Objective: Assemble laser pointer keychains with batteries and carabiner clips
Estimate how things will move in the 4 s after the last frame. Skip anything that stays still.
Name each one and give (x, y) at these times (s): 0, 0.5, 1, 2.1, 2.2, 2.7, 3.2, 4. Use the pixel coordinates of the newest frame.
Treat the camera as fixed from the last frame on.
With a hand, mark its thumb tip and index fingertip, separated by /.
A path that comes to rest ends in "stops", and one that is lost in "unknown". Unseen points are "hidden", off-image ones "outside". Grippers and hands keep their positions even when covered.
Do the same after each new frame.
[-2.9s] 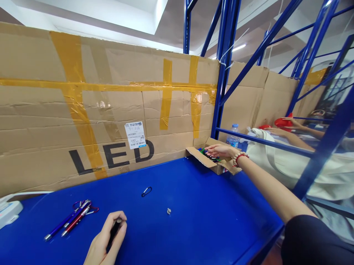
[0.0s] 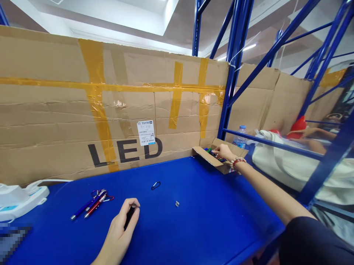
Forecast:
black laser pointer body: (129, 216) (128, 213) (123, 215) (133, 213) (134, 210) (139, 200) (138, 202) (137, 202)
left hand: (140, 208)/(139, 210) (136, 205)/(137, 206) (130, 208)/(134, 206) (140, 207)/(141, 215) (141, 204)/(142, 213) (145, 194)/(147, 202) (145, 196)/(145, 205) (144, 197)/(147, 203)
right hand: (210, 148)/(211, 150) (148, 189)/(145, 191) (147, 211)/(144, 204) (143, 208)/(144, 200) (142, 209)/(144, 202) (145, 196)/(151, 193) (145, 208)/(152, 201) (147, 198)/(146, 194)

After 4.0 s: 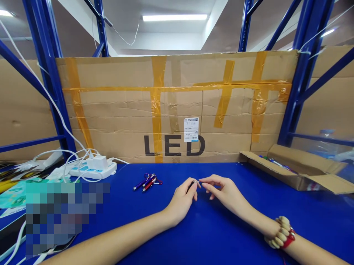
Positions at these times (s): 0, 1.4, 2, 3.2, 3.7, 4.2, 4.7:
black laser pointer body: (191, 186) (203, 199) (201, 199) (199, 197) (196, 198) (198, 199) (199, 202)
small silver end cap: hidden (213, 198) (208, 198) (208, 199) (205, 197) (207, 195) (208, 200)
left hand: (198, 182)/(200, 190) (207, 200)/(213, 203) (206, 200)/(214, 197) (206, 198)/(212, 205) (205, 200)/(202, 202) (207, 200)/(206, 199) (204, 204)/(205, 207)
right hand: (202, 184)/(197, 183) (211, 200)/(214, 200) (208, 201)/(210, 203) (212, 196)/(211, 199) (204, 196)/(208, 198) (206, 195)/(209, 198) (206, 201)/(210, 203)

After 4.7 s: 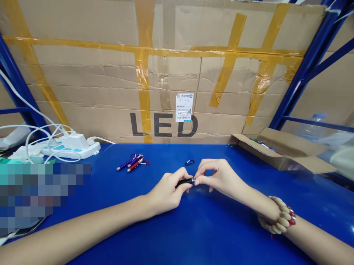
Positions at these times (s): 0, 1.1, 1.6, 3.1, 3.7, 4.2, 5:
right hand: (191, 182)/(195, 183) (202, 174)/(195, 177) (202, 179)/(197, 179) (196, 180)/(196, 181) (190, 179)/(193, 178) stops

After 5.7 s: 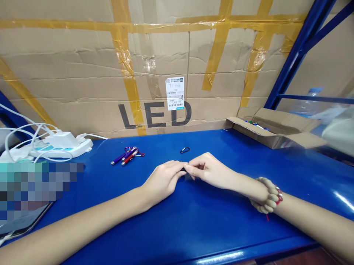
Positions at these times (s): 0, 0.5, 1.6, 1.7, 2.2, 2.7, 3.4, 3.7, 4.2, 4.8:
small silver end cap: (186, 163) (186, 163) hidden hidden (185, 164) (189, 170) (187, 169) (186, 167) (186, 166) (187, 170)
left hand: (184, 170)/(191, 175) (183, 165)/(189, 169) (184, 168)/(189, 167) (183, 166)/(189, 165) (182, 164)/(185, 171) (187, 172)/(189, 175) (185, 172)/(184, 170) (184, 170)/(185, 169) (186, 169)/(188, 172) (183, 172)/(182, 179)
right hand: (184, 167)/(196, 180) (185, 167)/(189, 164) (183, 165)/(188, 169) (183, 165)/(187, 167) (189, 163)/(186, 161) (190, 167)/(191, 168) (187, 166)/(190, 167) (186, 166)/(188, 165) (186, 167)/(187, 164) (190, 167)/(189, 171)

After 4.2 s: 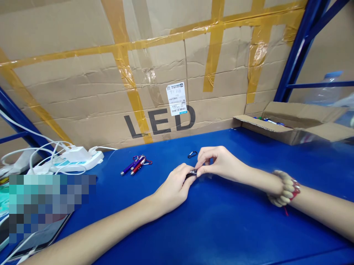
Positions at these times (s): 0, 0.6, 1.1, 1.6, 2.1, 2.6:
left hand: (195, 175)/(198, 178) (193, 179)/(192, 187) (194, 177)/(195, 182) (192, 176)/(197, 184) (191, 179)/(196, 182) (190, 173)/(198, 176)
right hand: (195, 174)/(196, 170) (198, 174)/(199, 177) (198, 169)/(196, 172) (199, 167)/(200, 171) (189, 174)/(205, 190) (188, 170)/(201, 183)

